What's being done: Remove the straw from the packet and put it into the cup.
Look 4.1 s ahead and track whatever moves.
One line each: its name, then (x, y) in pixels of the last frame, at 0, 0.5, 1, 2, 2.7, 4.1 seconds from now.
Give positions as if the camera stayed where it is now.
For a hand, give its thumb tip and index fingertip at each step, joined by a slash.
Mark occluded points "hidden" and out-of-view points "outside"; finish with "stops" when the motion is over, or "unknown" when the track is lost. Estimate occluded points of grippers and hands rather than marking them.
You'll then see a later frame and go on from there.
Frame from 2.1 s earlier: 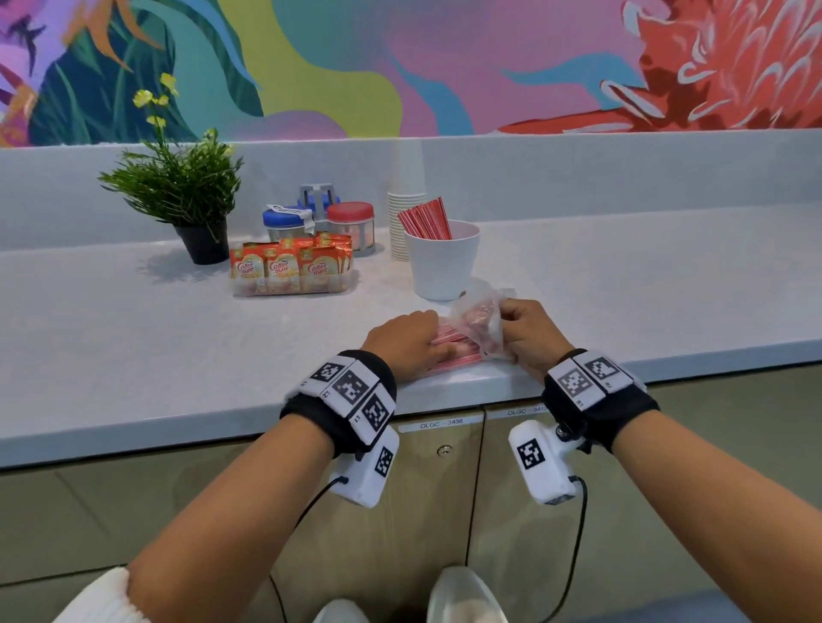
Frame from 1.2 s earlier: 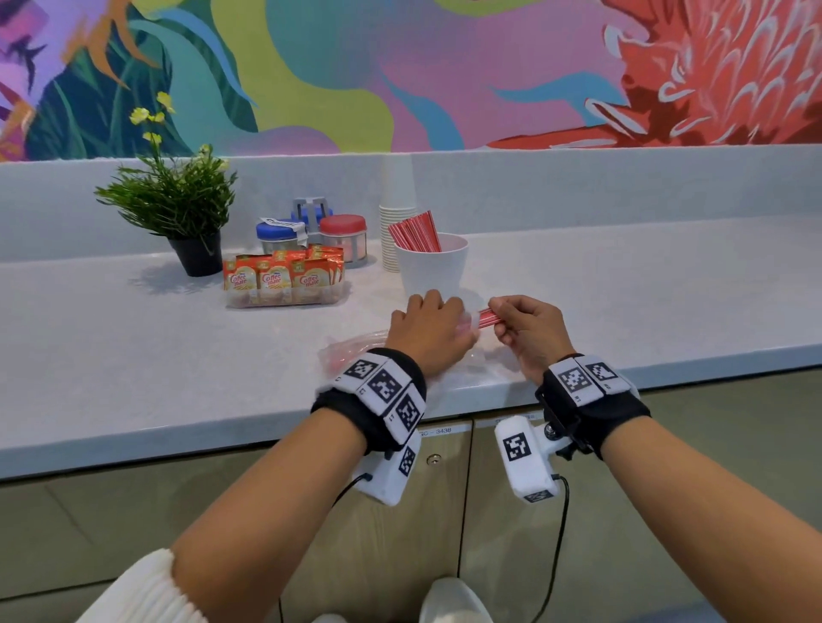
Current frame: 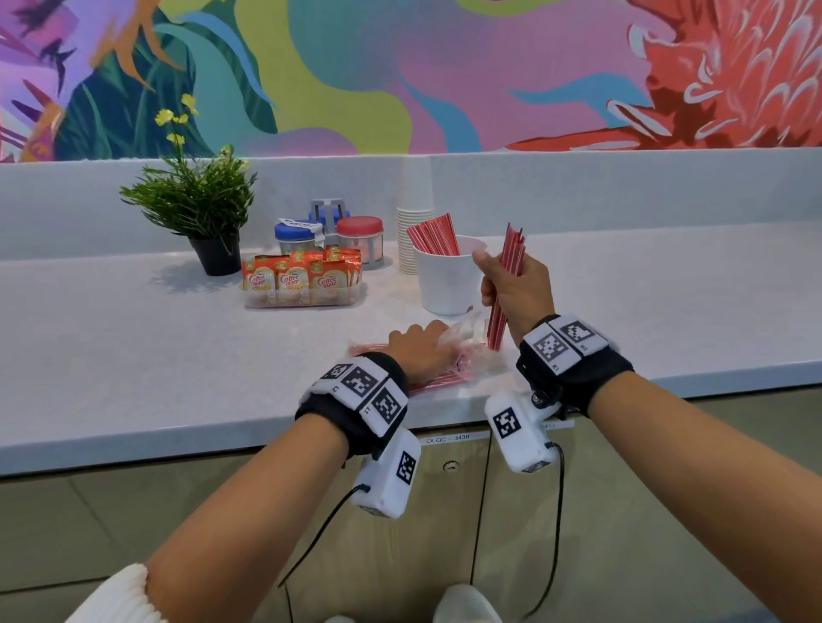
clear plastic packet of red straws: (443, 360) (425, 361) stops
bunch of red straws: (506, 286) (510, 238) (461, 172) (445, 225) hidden hidden
left hand: (459, 342)/(447, 336) (462, 289)/(454, 287) (407, 218)/(403, 225) (421, 220)/(416, 218) (434, 216)/(427, 219) (455, 303)/(431, 281)
right hand: (476, 250)/(485, 270) (480, 200)/(494, 224) (438, 139)/(448, 158) (429, 233)/(438, 234) (452, 223)/(457, 205) (495, 304)/(485, 305)

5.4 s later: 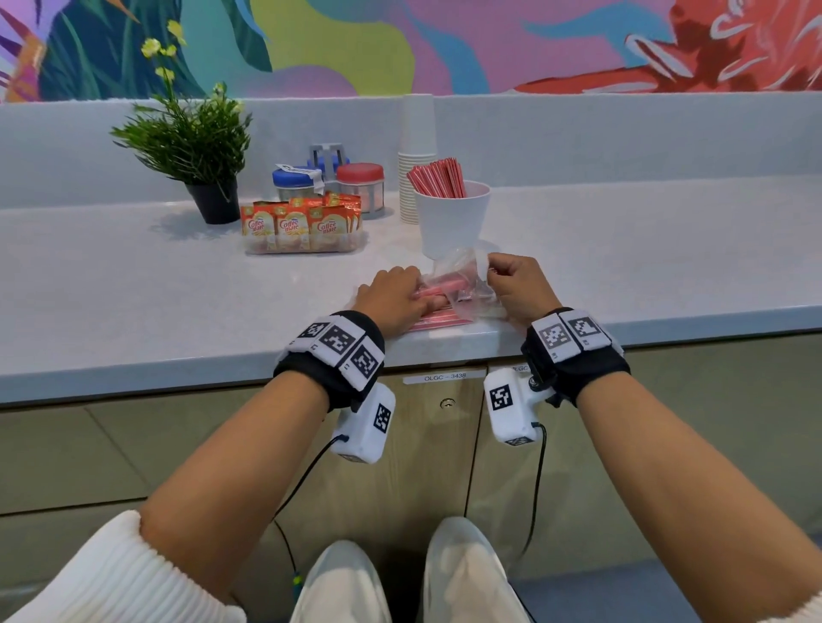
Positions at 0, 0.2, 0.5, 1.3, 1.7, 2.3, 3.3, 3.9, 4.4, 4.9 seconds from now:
clear plastic packet of red straws: (447, 297) (450, 294) (448, 293) (450, 295) (445, 296) (453, 299) (419, 313) stops
bunch of red straws: hidden hidden (463, 273) (469, 261) (478, 239) (516, 234) (479, 109) (443, 170) hidden hidden
left hand: (443, 296)/(417, 293) (436, 290)/(418, 290) (443, 289)/(418, 291) (444, 283)/(419, 292) (431, 280)/(425, 271) (457, 308)/(444, 284) (430, 153)/(419, 163) (420, 170)/(416, 179) (409, 146)/(413, 154) (415, 149)/(417, 177)
right hand: (474, 279)/(457, 271) (447, 286)/(443, 272) (469, 273)/(460, 266) (450, 265)/(449, 262) (475, 212)/(471, 233) (487, 172)/(506, 198) (479, 32)/(466, 97) (424, 192)/(435, 190) (437, 174)/(445, 172) (423, 170)/(427, 159)

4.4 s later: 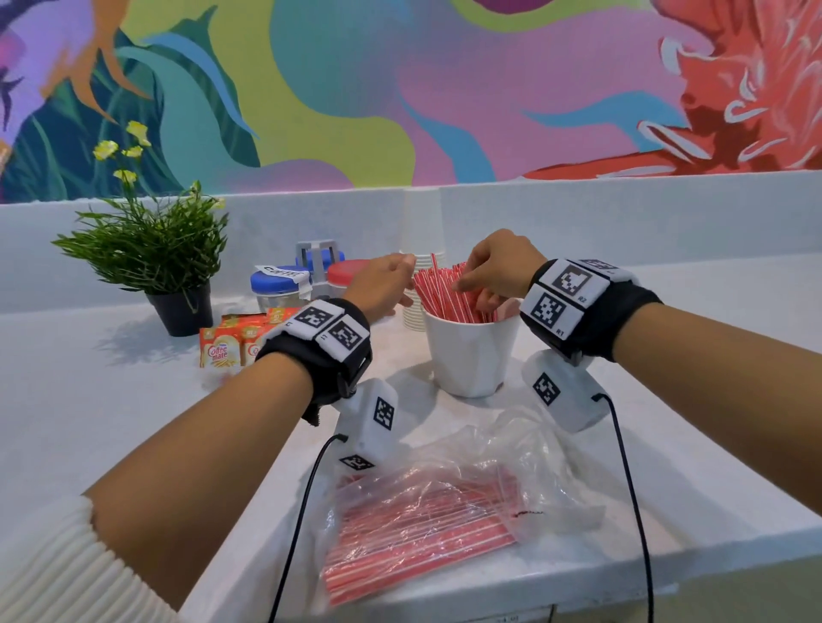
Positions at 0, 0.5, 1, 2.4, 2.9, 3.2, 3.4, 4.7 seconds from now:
clear plastic packet of red straws: (439, 514) (439, 514) (439, 514) (466, 495) (469, 475) (470, 470) (468, 465) (459, 470)
left hand: (414, 254)/(419, 259) (421, 256)/(424, 287) (432, 287)/(427, 275) (460, 491)/(448, 439) (464, 508)/(430, 466) (482, 506)/(438, 470) (472, 498)/(425, 463) (441, 460)/(408, 467)
right hand: (450, 287)/(460, 283) (431, 279)/(436, 263) (471, 258)/(459, 242) (539, 448)/(538, 461) (480, 459)/(470, 468) (484, 470)/(465, 450) (482, 470)/(463, 447) (487, 373)/(498, 379)

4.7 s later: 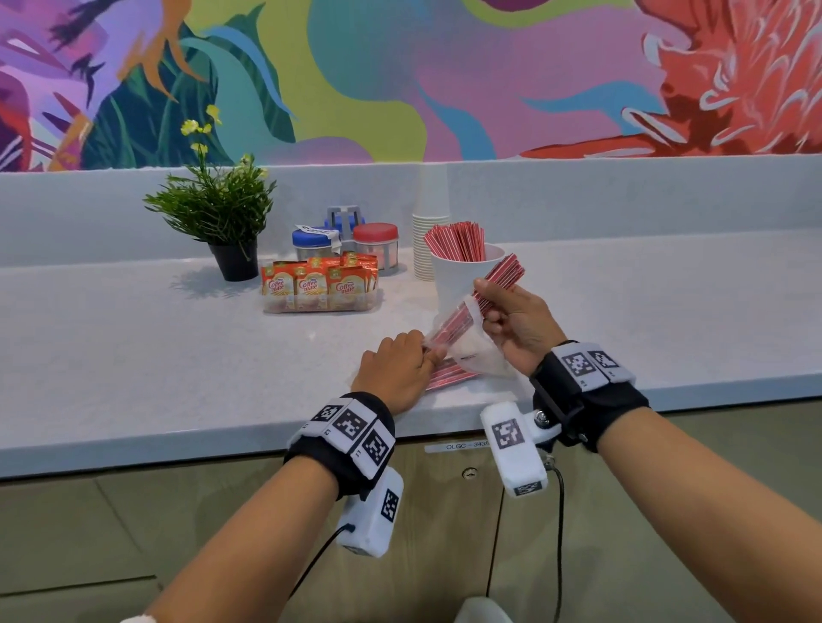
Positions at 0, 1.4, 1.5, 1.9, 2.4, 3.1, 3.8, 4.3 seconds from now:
clear plastic packet of red straws: (455, 355) (445, 361) (432, 361) stops
bunch of red straws: (477, 302) (491, 276) (495, 255) (498, 173) (461, 220) (450, 232) hidden hidden
left hand: (443, 344)/(420, 355) (444, 368)/(436, 347) (443, 342)/(436, 326) (428, 226)/(421, 232) (438, 244)/(433, 250) (432, 208)/(440, 223) (431, 236)/(430, 226) (442, 239)/(442, 229)
right hand: (475, 285)/(481, 288) (461, 261)/(465, 284) (465, 232)/(469, 258) (475, 149)/(473, 181) (439, 224)/(442, 237) (435, 259)/(442, 258) (458, 245)/(462, 236) (487, 226)/(481, 217)

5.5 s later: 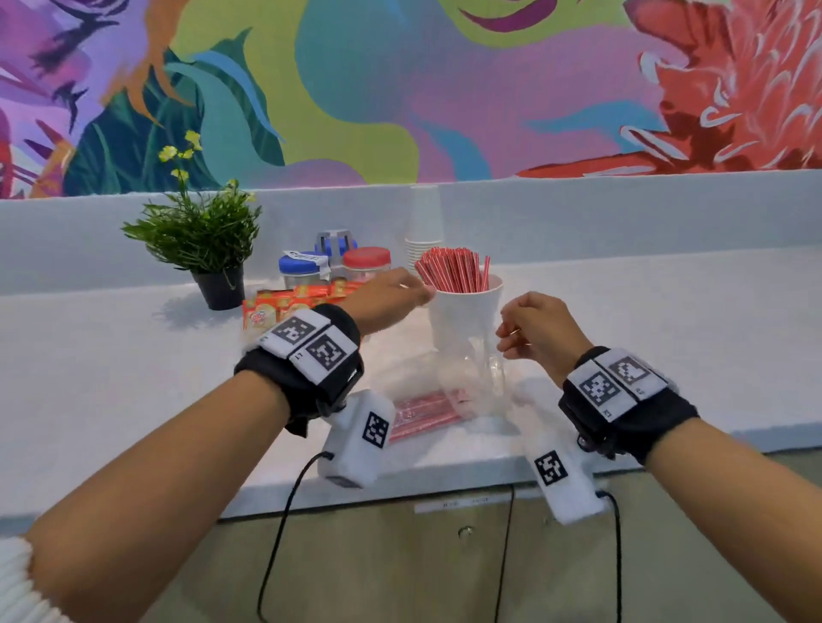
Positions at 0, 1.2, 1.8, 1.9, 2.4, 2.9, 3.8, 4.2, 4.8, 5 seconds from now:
clear plastic packet of red straws: (434, 401) (450, 406) (440, 390) (441, 388) (440, 391) (434, 388) (438, 403) (435, 390) (426, 384) (433, 372)
bunch of red straws: hidden hidden (446, 385) (448, 384) (451, 376) (446, 342) (489, 348) (487, 351) (495, 346) (518, 332)
left hand: (437, 290)/(428, 293) (461, 440)/(428, 418) (447, 420)/(418, 407) (446, 412)/(415, 402) (443, 408)/(412, 391) (423, 398)/(407, 393) (436, 427)/(411, 413) (423, 405)/(403, 418) (432, 398)/(411, 397) (426, 387)/(420, 392)
right hand: (508, 317)/(505, 318) (464, 398)/(455, 392) (462, 372)/(458, 367) (471, 362)/(465, 361) (467, 356)/(464, 363) (436, 331)/(476, 319) (454, 313)/(466, 334) (461, 357)/(456, 367) (468, 371)/(466, 371) (468, 342)/(481, 345)

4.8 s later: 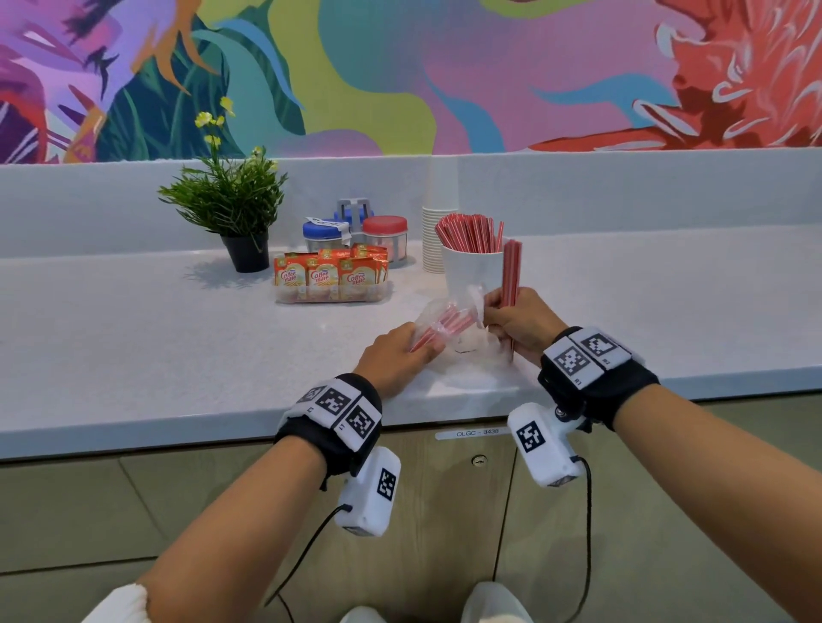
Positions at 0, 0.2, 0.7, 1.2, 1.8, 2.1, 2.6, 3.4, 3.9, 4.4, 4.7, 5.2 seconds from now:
clear plastic packet of red straws: (447, 329) (453, 320) (478, 343) (470, 340) (453, 347) stops
bunch of red straws: (510, 295) (531, 282) (534, 249) (511, 281) (517, 171) (488, 208) (465, 228) hidden hidden hidden hidden hidden
left hand: (455, 337)/(432, 343) (448, 331)/(441, 338) (458, 338)/(457, 295) (458, 346)/(457, 314) (447, 209)/(447, 208) (453, 230)/(445, 226) (449, 219)/(446, 221) (460, 198)/(456, 204) (461, 205)/(462, 208) (468, 208)/(460, 211) (448, 178)/(434, 187) (456, 277)/(439, 282)
right hand: (484, 319)/(484, 317) (486, 293)/(498, 293) (516, 228)/(508, 238) (479, 260)/(490, 279) (502, 130)/(498, 174) (474, 188)/(472, 210) (446, 237)/(459, 238) (472, 198)/(482, 204) (482, 223)/(475, 229) (478, 221)/(472, 223) (477, 198)/(485, 184) (501, 281)/(502, 281)

